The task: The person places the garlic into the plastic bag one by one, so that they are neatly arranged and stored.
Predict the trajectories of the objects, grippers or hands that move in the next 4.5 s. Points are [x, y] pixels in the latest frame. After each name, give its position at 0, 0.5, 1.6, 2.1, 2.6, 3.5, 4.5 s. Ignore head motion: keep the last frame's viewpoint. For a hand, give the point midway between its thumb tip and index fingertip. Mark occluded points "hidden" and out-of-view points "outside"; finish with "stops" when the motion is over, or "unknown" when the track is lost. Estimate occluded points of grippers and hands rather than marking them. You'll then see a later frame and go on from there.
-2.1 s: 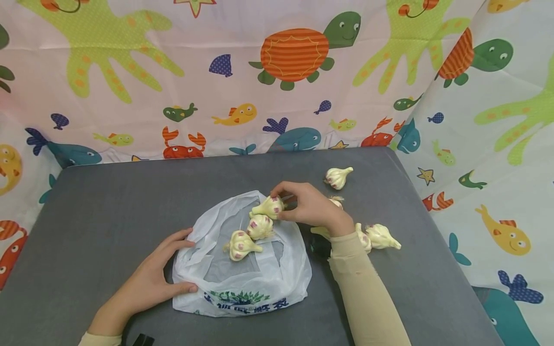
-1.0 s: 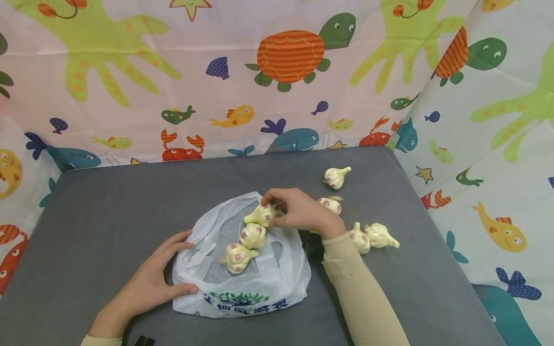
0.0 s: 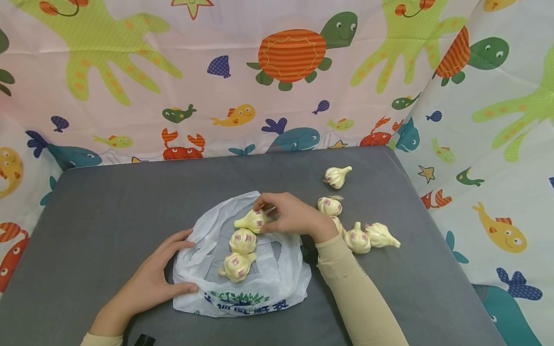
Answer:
right hand: [260, 220] [257, 222] [253, 223] [253, 221] [255, 218] [267, 202] [303, 171]

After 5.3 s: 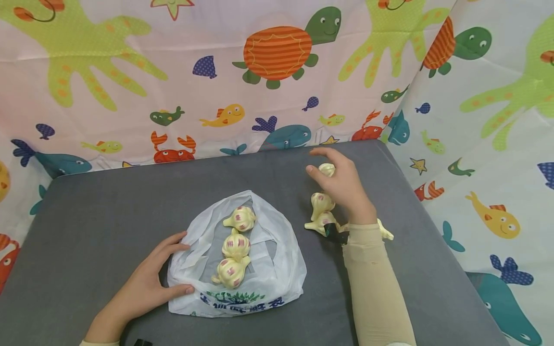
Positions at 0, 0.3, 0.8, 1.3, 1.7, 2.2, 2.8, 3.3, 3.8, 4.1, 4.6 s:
right hand: [311, 161] [318, 159] [325, 159] [329, 160] [327, 162] [325, 164] [324, 169] [325, 177] stops

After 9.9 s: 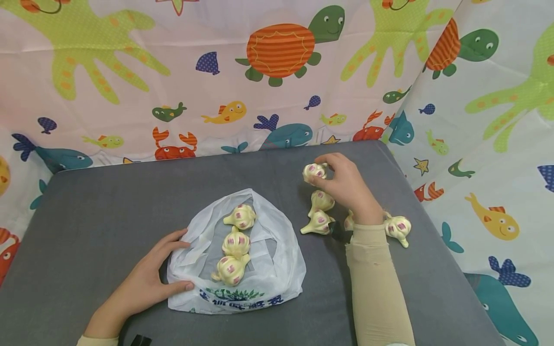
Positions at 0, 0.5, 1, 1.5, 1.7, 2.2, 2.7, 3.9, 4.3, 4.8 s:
garlic bulb: [314, 173] [310, 175] [304, 176] [300, 177] [297, 177] [291, 181] [281, 186] [263, 200] [257, 204] [253, 210]
right hand: [314, 172] [309, 172] [304, 174] [299, 175] [297, 175] [291, 178] [281, 185] [261, 198] [256, 202] [251, 208]

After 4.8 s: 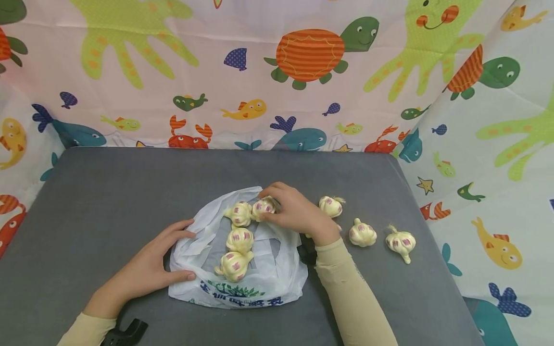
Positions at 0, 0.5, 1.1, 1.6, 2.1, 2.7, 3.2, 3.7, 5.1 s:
right hand: [262, 207] [256, 213] [252, 215] [255, 209] [267, 201] [283, 201] [299, 195] [314, 193] [328, 197]

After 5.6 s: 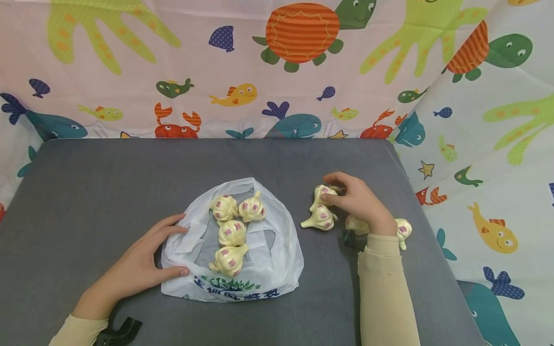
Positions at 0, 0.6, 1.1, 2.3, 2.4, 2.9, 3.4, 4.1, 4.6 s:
garlic bulb: [325, 196] [324, 195] [325, 195] [324, 195] [324, 195] [324, 193] [325, 190] [316, 188] [309, 189]
right hand: [324, 189] [322, 189] [323, 189] [323, 188] [323, 188] [324, 186] [325, 184] [317, 183] [309, 185]

